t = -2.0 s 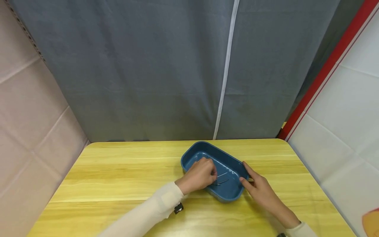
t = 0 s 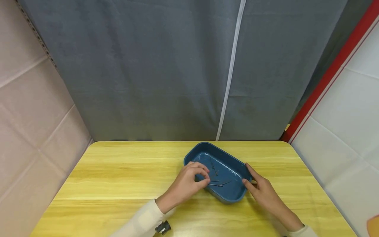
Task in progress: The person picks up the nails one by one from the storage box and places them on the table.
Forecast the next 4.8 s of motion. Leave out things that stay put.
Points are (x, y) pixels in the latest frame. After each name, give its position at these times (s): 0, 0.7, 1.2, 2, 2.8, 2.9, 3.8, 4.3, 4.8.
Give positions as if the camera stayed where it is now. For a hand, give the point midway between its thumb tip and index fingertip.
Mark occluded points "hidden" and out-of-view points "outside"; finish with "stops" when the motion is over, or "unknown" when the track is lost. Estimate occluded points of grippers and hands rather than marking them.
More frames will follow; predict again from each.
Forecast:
gray metal nail: (212, 179) (202, 182) (198, 188) (201, 199) (204, 211) (205, 212) (206, 216) stops
left hand: (209, 183) (199, 188) (195, 194) (196, 208) (199, 217) (199, 218) (203, 215) (210, 206) (212, 192)

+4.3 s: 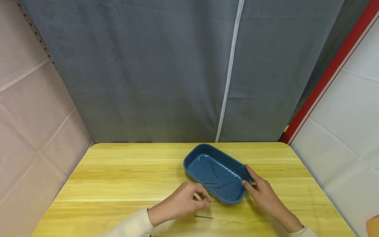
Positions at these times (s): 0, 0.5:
left hand: (210, 206) (211, 192)

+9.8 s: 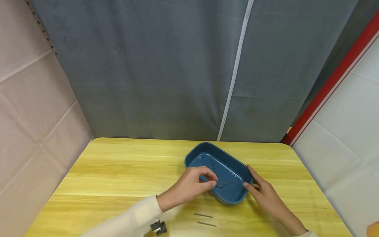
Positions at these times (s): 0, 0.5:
left hand: (218, 185) (224, 179)

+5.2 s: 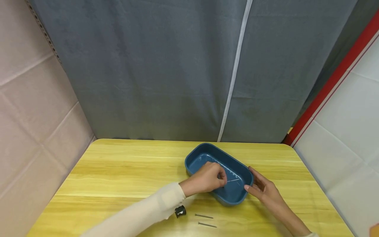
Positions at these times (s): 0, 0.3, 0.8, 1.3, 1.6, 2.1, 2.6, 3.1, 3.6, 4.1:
gray metal nail: (233, 180) (231, 179) (226, 176) (223, 179) (223, 192) (217, 210) (212, 218) (209, 216) (204, 208) (202, 208)
left hand: (225, 185) (224, 185) (219, 183) (216, 186) (215, 199) (209, 216) (206, 224) (200, 219) (195, 211) (194, 210)

